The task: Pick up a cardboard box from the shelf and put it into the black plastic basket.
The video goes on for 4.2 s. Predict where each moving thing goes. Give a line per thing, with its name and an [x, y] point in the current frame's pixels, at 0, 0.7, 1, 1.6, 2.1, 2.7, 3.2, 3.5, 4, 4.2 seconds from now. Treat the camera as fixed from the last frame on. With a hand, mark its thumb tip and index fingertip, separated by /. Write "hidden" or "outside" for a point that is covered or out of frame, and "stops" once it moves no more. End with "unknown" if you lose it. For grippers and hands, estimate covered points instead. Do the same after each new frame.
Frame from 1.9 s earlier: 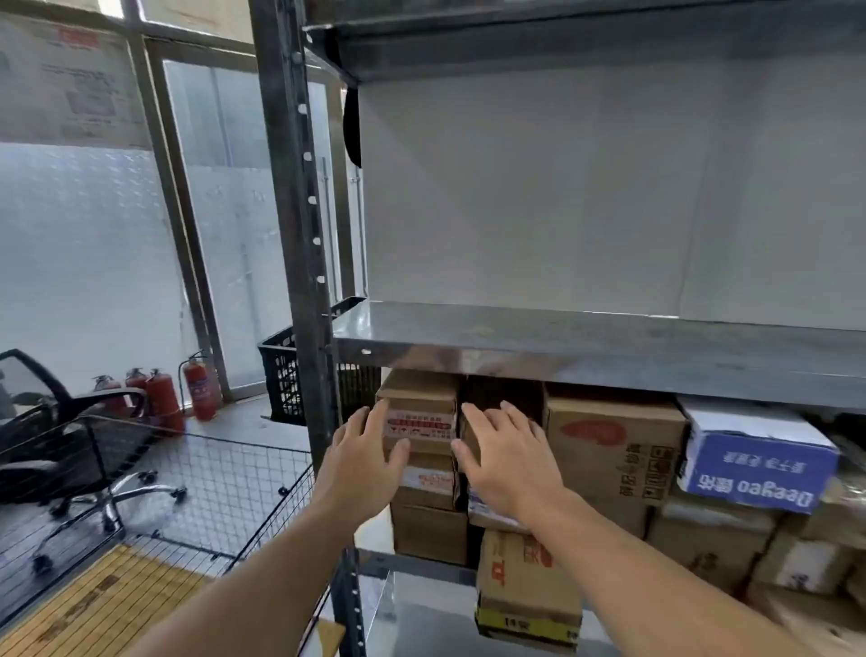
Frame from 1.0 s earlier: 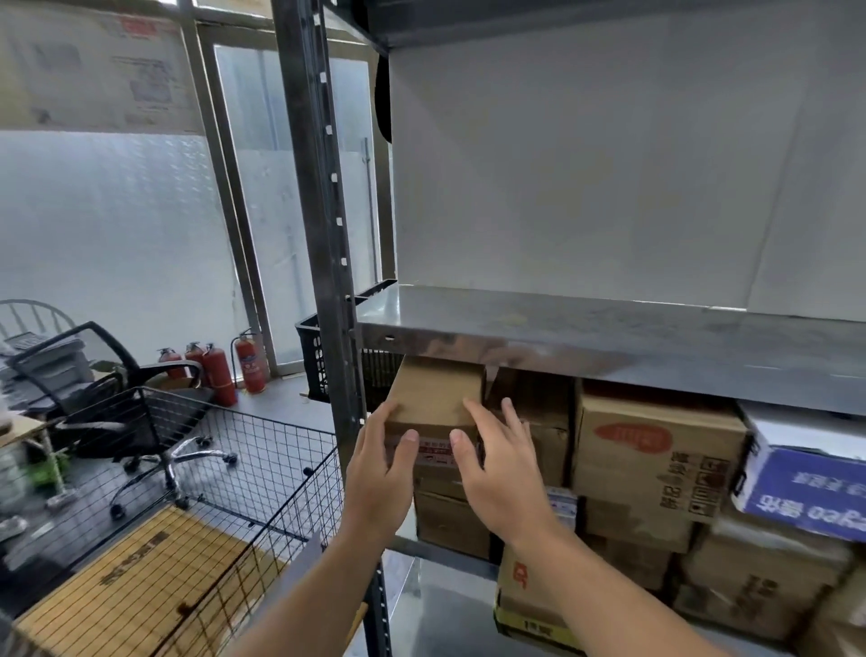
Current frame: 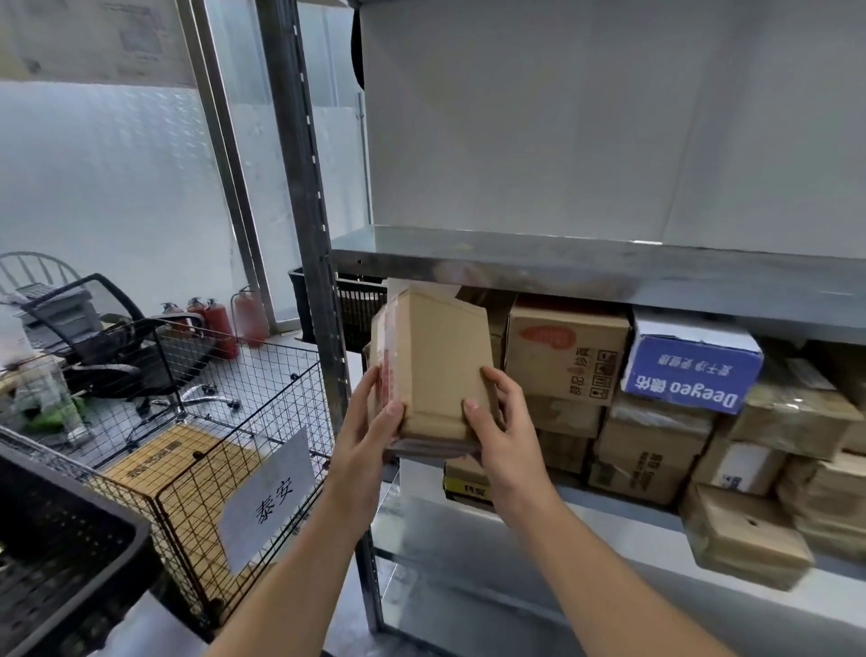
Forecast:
small cardboard box with pink note and red-printed tape: [430, 373] [425, 412] [410, 424] [377, 431] [263, 388] [138, 353] [127, 375] [105, 415] [72, 472] [74, 479]
left hand: [405, 405]/[388, 366] [368, 460]/[371, 421] [379, 477]/[362, 425] [371, 495]/[338, 427] [234, 445]/[210, 390] [68, 407]/[48, 375] [69, 430]/[35, 410] [48, 416]/[1, 404] [38, 418]/outside [39, 415]/outside
right hand: [463, 396]/[476, 365] [465, 441]/[484, 402] [465, 455]/[461, 421] [398, 484]/[431, 408] [296, 428]/[323, 374] [173, 377]/[197, 337] [148, 385]/[164, 361] [120, 418]/[131, 397] [89, 470]/[95, 450] [89, 474]/[98, 454]

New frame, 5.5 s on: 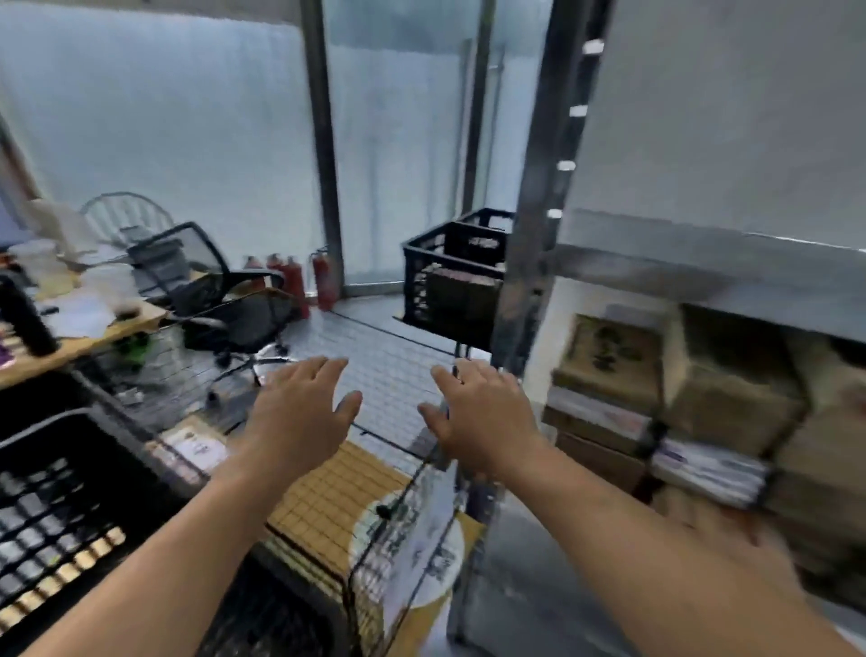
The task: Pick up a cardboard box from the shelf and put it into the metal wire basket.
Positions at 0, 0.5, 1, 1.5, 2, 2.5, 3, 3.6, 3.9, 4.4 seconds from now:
taped brown cardboard box with green note: [731, 379] [731, 379] [731, 379] [743, 384] [743, 439] [696, 440] [620, 414] [376, 352] [289, 327] [233, 357]
left hand: [356, 386]/[340, 351] [629, 389]/[616, 342] [724, 382]/[704, 346] [733, 417]/[717, 359] [673, 451]/[647, 402] [664, 517]/[630, 420] [576, 473]/[549, 383] [354, 407]/[308, 338] [280, 380]/[225, 329] [176, 337]/[162, 319]
right hand: [421, 402]/[436, 368] [687, 423]/[696, 391] [742, 439]/[752, 396] [793, 428]/[799, 379] [837, 517]/[831, 468] [758, 515]/[746, 457] [685, 498]/[692, 428] [402, 411]/[446, 338] [325, 361]/[341, 310] [274, 354]/[260, 338]

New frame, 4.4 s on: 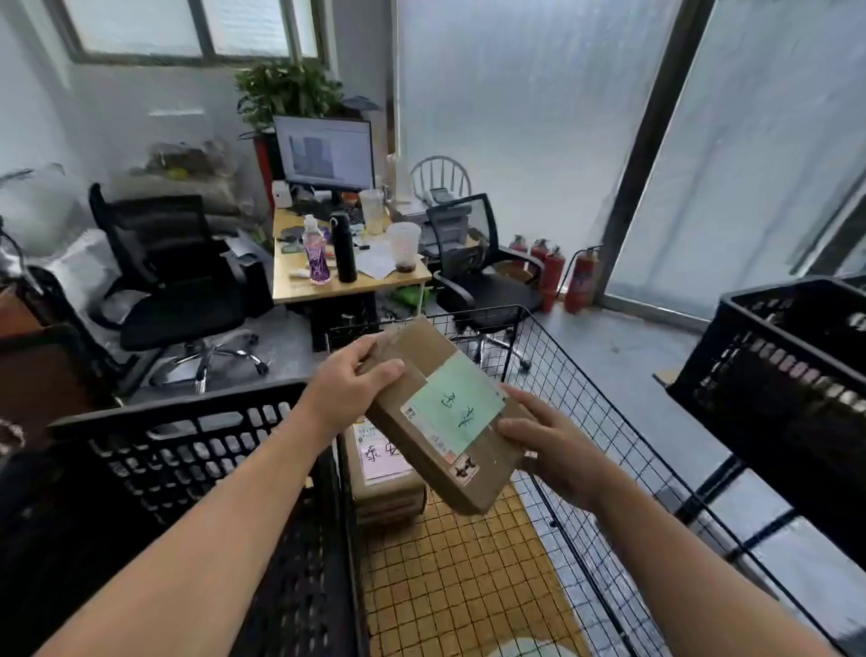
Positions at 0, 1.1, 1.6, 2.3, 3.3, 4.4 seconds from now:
taped brown cardboard box with green note: [447, 413] [473, 403] [458, 419] [454, 425] stops
left hand: [403, 361]/[401, 334] [388, 415]/[374, 368] [385, 417]/[371, 376] [383, 425]/[367, 382] [581, 607]/[579, 508] unknown
right hand: [493, 431]/[487, 393] [500, 401]/[518, 378] [490, 400]/[500, 387] [478, 421]/[494, 401] outside/[716, 600] unknown

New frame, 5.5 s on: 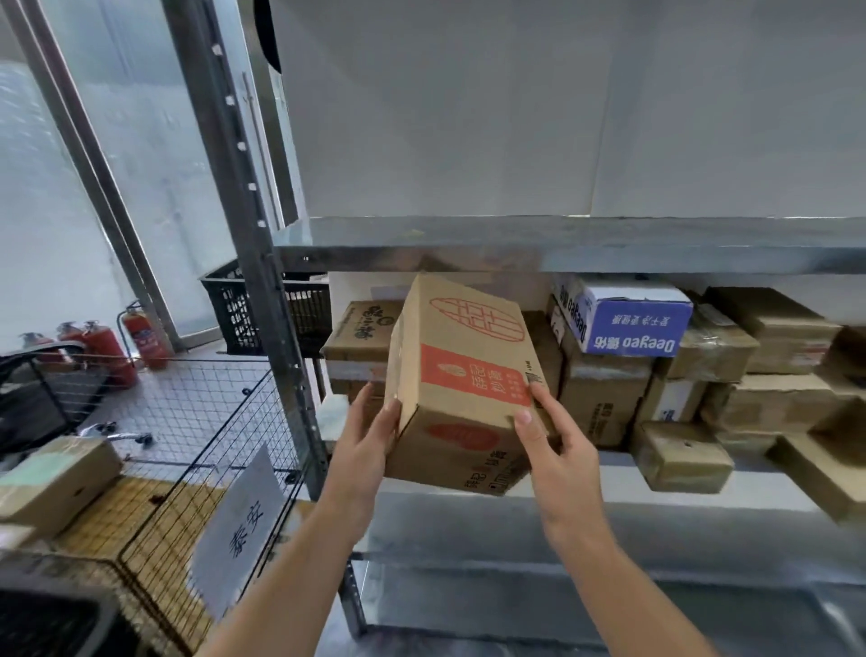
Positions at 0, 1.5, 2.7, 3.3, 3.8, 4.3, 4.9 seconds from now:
large cardboard box with red print and green note: [467, 386] [259, 428] [104, 362] [62, 405] [82, 437] [87, 456] [89, 545]
left hand: [397, 398]/[385, 373] [237, 495]/[173, 432] outside outside outside outside outside
right hand: [517, 413]/[526, 381] [372, 466]/[382, 410] [190, 392]/[234, 329] [99, 391]/[91, 356] [87, 405]/[59, 393] [91, 407]/[53, 403] [113, 487]/[93, 478]

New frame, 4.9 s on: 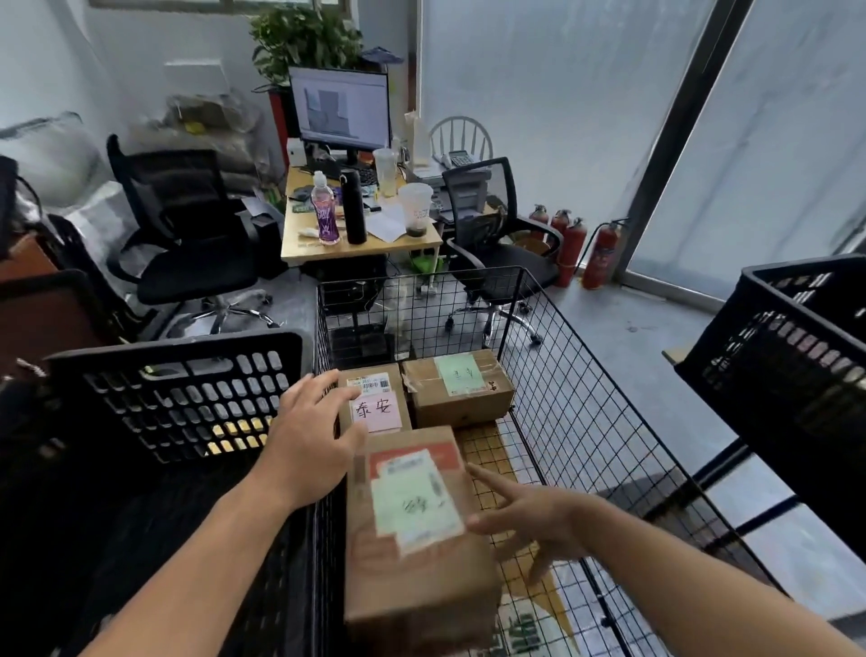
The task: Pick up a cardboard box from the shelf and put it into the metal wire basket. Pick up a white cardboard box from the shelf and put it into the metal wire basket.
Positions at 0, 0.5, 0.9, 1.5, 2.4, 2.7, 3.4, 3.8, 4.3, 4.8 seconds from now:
left hand: [364, 413]/[357, 376] [362, 414]/[357, 381] [367, 416]/[356, 369] [517, 595]/[533, 486] unknown
right hand: [466, 530]/[469, 461] [422, 544]/[445, 457] [430, 512]/[446, 446] outside/[681, 559] unknown

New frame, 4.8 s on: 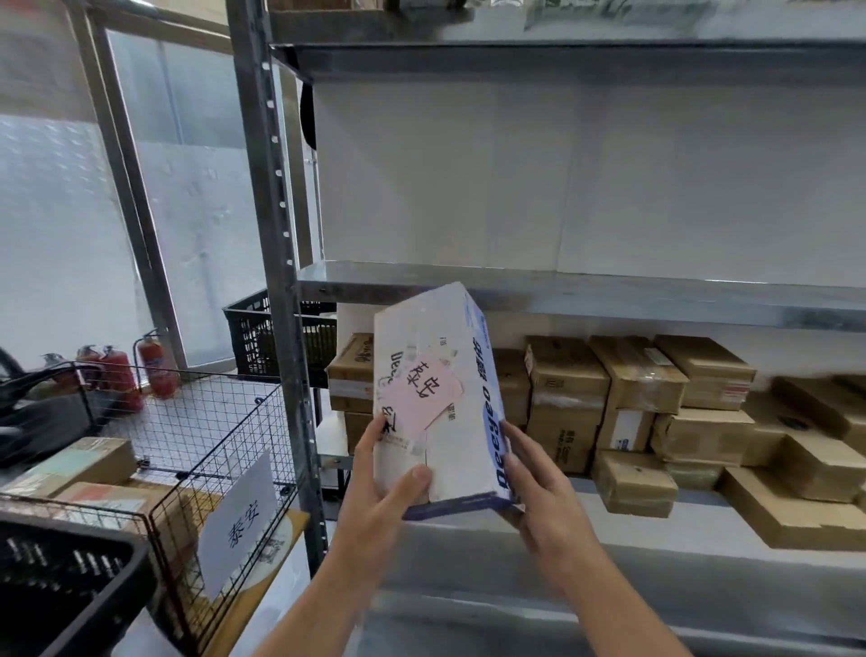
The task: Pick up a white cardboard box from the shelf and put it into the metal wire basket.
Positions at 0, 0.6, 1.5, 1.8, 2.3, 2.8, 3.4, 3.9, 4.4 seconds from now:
white and blue Deeyeo box: [440, 400] [370, 370] [199, 351] [116, 359] [120, 397] [111, 399] [160, 475] [150, 490] [155, 483]
left hand: [436, 471]/[393, 415] [339, 454]/[298, 391] [119, 336]/[87, 326] [23, 366]/outside [44, 371]/[19, 371] [31, 368]/outside [30, 454]/outside [24, 457]/outside [73, 431]/[57, 416]
right hand: [499, 457]/[496, 428] [406, 426]/[431, 386] [259, 333]/[272, 323] [204, 328]/[218, 323] [170, 389]/[173, 373] [162, 404]/[155, 379] [170, 466]/[177, 458] [158, 505]/[148, 473] [134, 422]/[132, 407]

